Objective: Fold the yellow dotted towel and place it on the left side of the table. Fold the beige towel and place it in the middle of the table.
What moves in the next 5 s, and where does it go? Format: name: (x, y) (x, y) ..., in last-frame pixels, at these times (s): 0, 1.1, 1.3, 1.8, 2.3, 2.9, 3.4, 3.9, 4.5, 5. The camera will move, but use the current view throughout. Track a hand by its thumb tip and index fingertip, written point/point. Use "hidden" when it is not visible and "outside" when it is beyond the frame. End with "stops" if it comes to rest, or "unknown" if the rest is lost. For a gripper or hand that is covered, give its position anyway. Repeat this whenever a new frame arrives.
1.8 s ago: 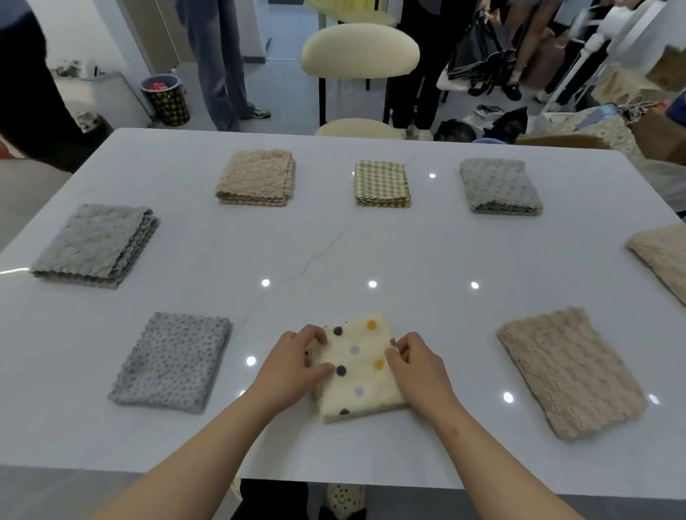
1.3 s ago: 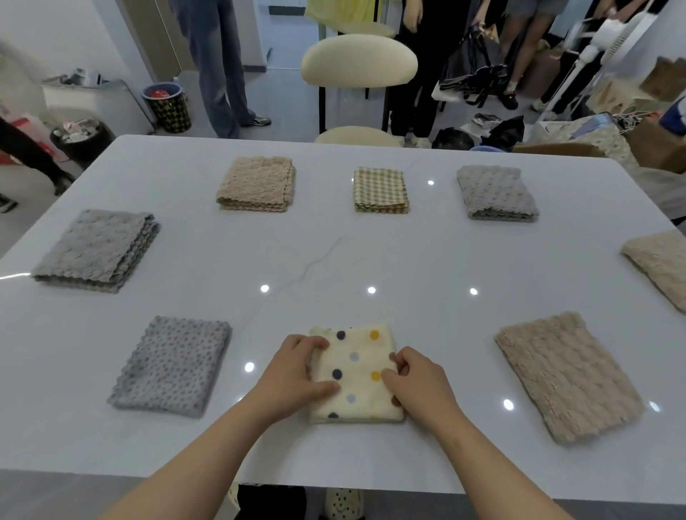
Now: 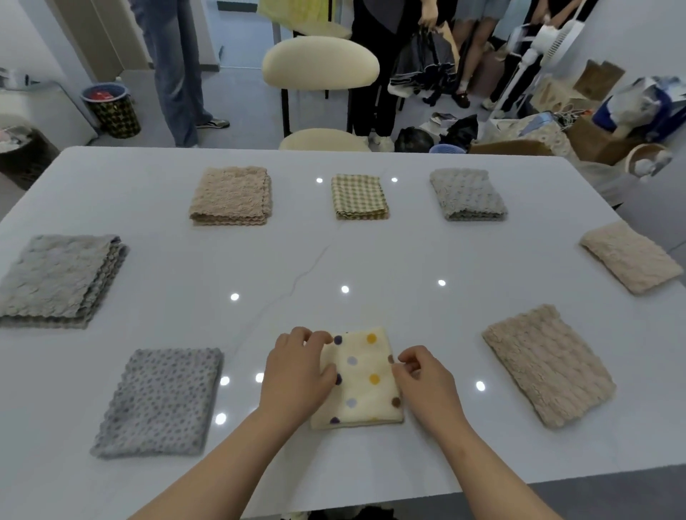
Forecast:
beige textured towel: (549, 363) (552, 366) (551, 368) (550, 376) (538, 362) (514, 311) (517, 316) (521, 329) (528, 352) (526, 348)
left hand: (332, 353)/(332, 324) (515, 333)/(499, 323) (507, 345)/(500, 331) (517, 334)/(508, 335) (492, 329)/(495, 334) (484, 328)/(489, 337) (467, 304)/(459, 298) (487, 347)/(485, 350) (496, 380)/(501, 382) (514, 354)/(507, 343)
right hand: (396, 360)/(396, 357) (548, 340)/(535, 323) (547, 342)/(533, 325) (551, 347)/(534, 332) (547, 340)/(532, 324) (550, 327)/(553, 324) (544, 326)/(546, 330) (554, 338)/(562, 344) (567, 363)/(588, 370) (568, 347)/(561, 334)

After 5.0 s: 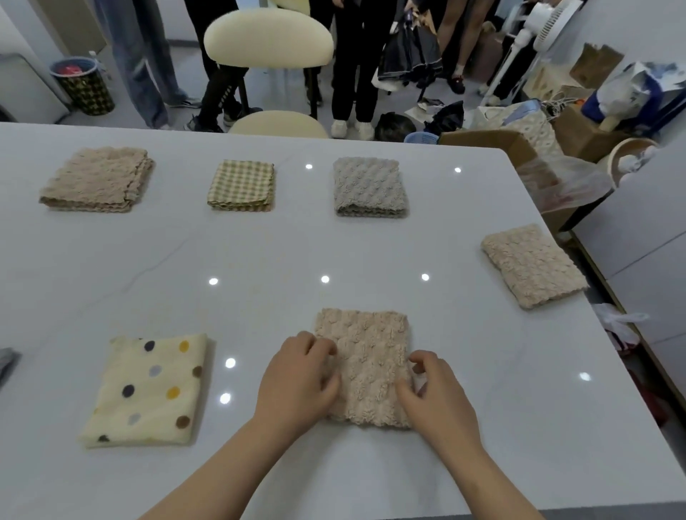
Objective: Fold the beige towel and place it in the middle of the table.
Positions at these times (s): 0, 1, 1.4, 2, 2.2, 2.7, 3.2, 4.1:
light beige textured towel: (533, 265) (533, 265) (533, 265) (531, 264) (523, 265) (513, 283) stops
left hand: (334, 373)/(335, 359) (502, 372)/(493, 359) (524, 350)/(506, 334) (556, 280)/(511, 295) (545, 279)/(508, 298) (517, 288)/(507, 290) (522, 282)/(512, 290) (517, 282)/(495, 315)
right hand: (398, 369)/(402, 352) (529, 342)/(513, 337) (556, 350)/(541, 346) (608, 271)/(596, 273) (590, 258)/(574, 260) (538, 240)/(519, 242) (532, 241)/(510, 241) (511, 245)/(494, 248)

